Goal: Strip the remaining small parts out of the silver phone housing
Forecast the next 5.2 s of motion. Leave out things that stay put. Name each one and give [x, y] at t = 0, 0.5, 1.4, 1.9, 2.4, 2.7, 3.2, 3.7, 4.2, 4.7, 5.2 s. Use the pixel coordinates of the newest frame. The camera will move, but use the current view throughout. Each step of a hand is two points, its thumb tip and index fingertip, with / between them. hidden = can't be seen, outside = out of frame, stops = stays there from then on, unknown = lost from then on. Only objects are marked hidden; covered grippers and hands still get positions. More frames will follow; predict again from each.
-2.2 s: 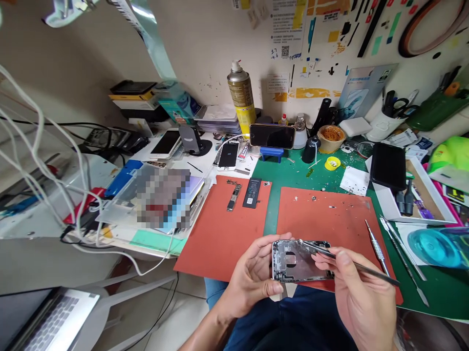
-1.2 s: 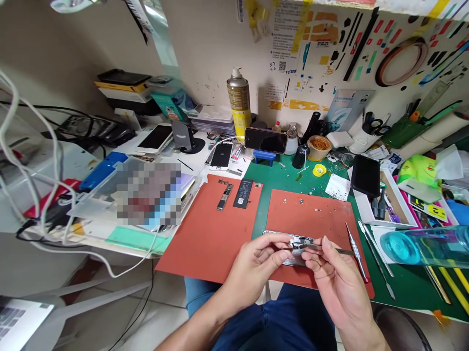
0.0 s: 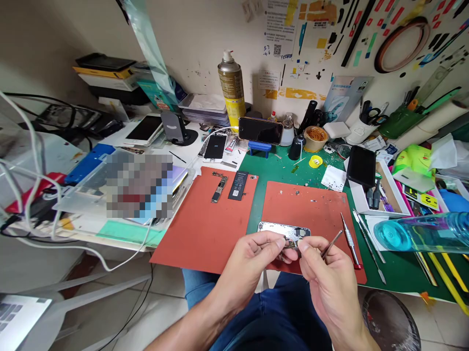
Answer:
metal tweezers: [331, 244] [330, 243] [332, 245] [333, 225] [300, 235] [308, 230] [274, 291] [306, 308] [326, 321] [338, 311] [348, 258]
black flex cable: [291, 245] [289, 246] [289, 246] [317, 211] [289, 217] [297, 229] [279, 240] [294, 213] [324, 211] [318, 213] [318, 213]
left hand: [288, 238]/[294, 253] [286, 235]/[290, 249] [285, 235]/[289, 248] [253, 259]/[253, 235] [255, 256]/[252, 245] [256, 255]/[255, 245] [282, 232]/[286, 236] [294, 217]/[298, 214] [321, 216]/[329, 217] [314, 205]/[321, 207] [257, 254]/[258, 237]
right hand: [303, 241]/[297, 248] [300, 238]/[299, 248] [299, 240]/[297, 248] [326, 220]/[325, 225] [303, 224]/[292, 218] [314, 217]/[303, 211] [295, 271]/[276, 251] [313, 278]/[299, 261] [327, 291]/[314, 277] [335, 285]/[324, 271] [324, 249]/[318, 242]

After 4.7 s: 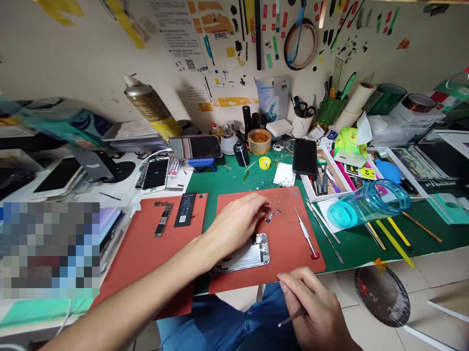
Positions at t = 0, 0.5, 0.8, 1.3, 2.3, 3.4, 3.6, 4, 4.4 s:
silver phone housing: [241, 254] [241, 254] [241, 266] [229, 274] [225, 288] [213, 297] [210, 291] [211, 292] [208, 294]
metal tweezers: [292, 318] [301, 255] [288, 252] [281, 282] [238, 269] [295, 255] [287, 248] [261, 263] [257, 262]
left hand: [261, 210]/[270, 210] [207, 284]/[206, 264] [212, 286]/[207, 264] [184, 284]/[204, 250] [198, 273]/[232, 251] [188, 261]/[218, 239] [189, 255]/[217, 234] [188, 259]/[218, 239] [185, 260]/[220, 239]
right hand: [290, 289]/[277, 278] [275, 254]/[279, 245] [261, 256]/[270, 255] [250, 282]/[257, 293] [233, 261]/[227, 264] [296, 226]/[287, 234] [300, 226]/[275, 238] [244, 263]/[245, 255] [241, 260]/[241, 256]

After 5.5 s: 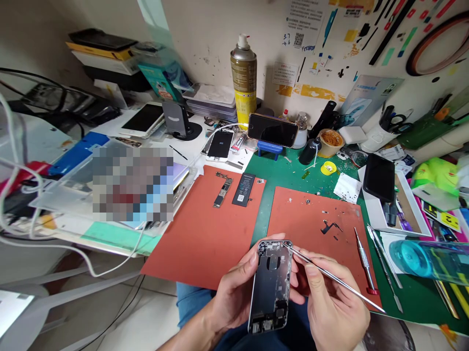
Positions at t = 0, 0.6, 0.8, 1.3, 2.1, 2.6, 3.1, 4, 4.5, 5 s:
metal tweezers: [334, 277] [352, 280] [341, 276] [337, 275] [338, 277] [341, 273] [369, 218] [379, 256] [365, 220] [363, 214]
left hand: [259, 252]/[284, 239] [260, 248]/[282, 229] [259, 249]/[282, 229] [259, 247]/[282, 227] [258, 247]/[284, 233] [258, 245]/[282, 230] [258, 243]/[276, 227] [259, 242]/[282, 231] [259, 245]/[276, 230] [259, 243]/[276, 230]
right hand: [309, 264]/[310, 262] [324, 266]/[329, 262] [312, 265]/[314, 262] [310, 263]/[309, 261] [311, 266]/[312, 264] [315, 263]/[318, 255] [355, 206]/[349, 208] [370, 253]/[366, 242] [354, 214]/[348, 211] [352, 209]/[349, 207]

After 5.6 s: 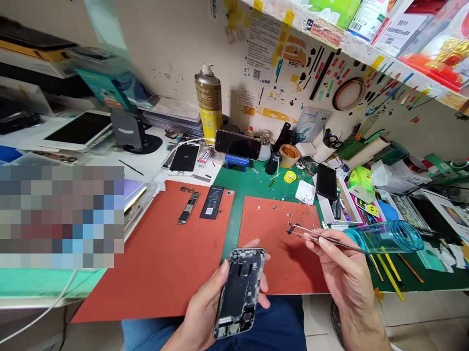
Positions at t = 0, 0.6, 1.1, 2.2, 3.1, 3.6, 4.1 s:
silver phone housing: [240, 292] [252, 297] [243, 305] hidden [233, 271] [246, 264] [244, 269]
metal tweezers: [330, 240] [313, 254] [334, 264] [458, 315] [411, 266] hidden hidden
precision screwdriver with red cap: [317, 254] [317, 254] [317, 254] [317, 254] [317, 254] [331, 252] [323, 278]
left hand: [231, 257]/[260, 242] [236, 258]/[273, 247] [225, 253]/[264, 236] unknown
right hand: [323, 241]/[322, 235] [304, 253]/[304, 248] [338, 255]/[327, 252] [448, 314]/[431, 294] [414, 278]/[408, 279] [320, 255]/[325, 258] [329, 284]/[336, 280]

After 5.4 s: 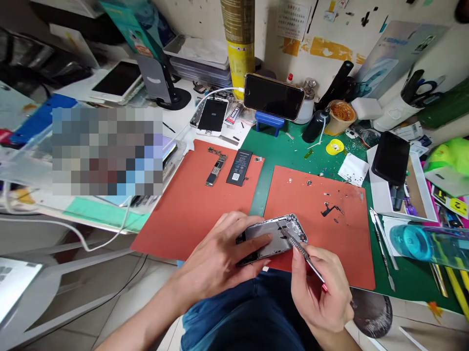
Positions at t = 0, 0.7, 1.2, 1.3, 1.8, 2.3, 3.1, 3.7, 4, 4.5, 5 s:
precision screwdriver with red cap: [304, 255] [296, 255] [288, 251] [287, 249] [286, 245] [287, 246] [288, 244] [289, 247] [289, 245] [292, 249] [315, 246]
left hand: [264, 260]/[272, 240] [266, 259]/[272, 240] [265, 260]/[272, 237] [265, 260]/[271, 230] [265, 264]/[269, 225] [267, 262]/[268, 226] [263, 258]/[265, 227] [263, 258]/[267, 229] [263, 258]/[268, 229] [263, 259]/[269, 229] [263, 259]/[268, 233]
right hand: [297, 249]/[305, 258] [288, 247]/[294, 258] [281, 254]/[284, 263] [283, 253]/[284, 261] [280, 246]/[281, 259] [280, 249]/[278, 262] [282, 250]/[283, 258] [285, 250]/[284, 256] [286, 249]/[284, 257] [287, 250]/[291, 252] [313, 245]/[326, 243]

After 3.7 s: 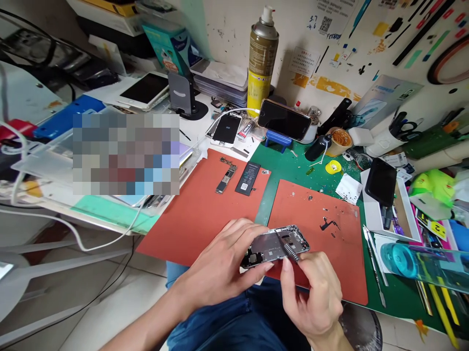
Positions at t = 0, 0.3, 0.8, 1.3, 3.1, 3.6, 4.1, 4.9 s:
precision screwdriver with red cap: [293, 256] [294, 254] [297, 258] [317, 258] outside outside [372, 283] [363, 265]
right hand: [290, 259]/[291, 264] [291, 259]/[291, 264] [292, 259]/[298, 260] [315, 256]/[326, 255] outside unknown

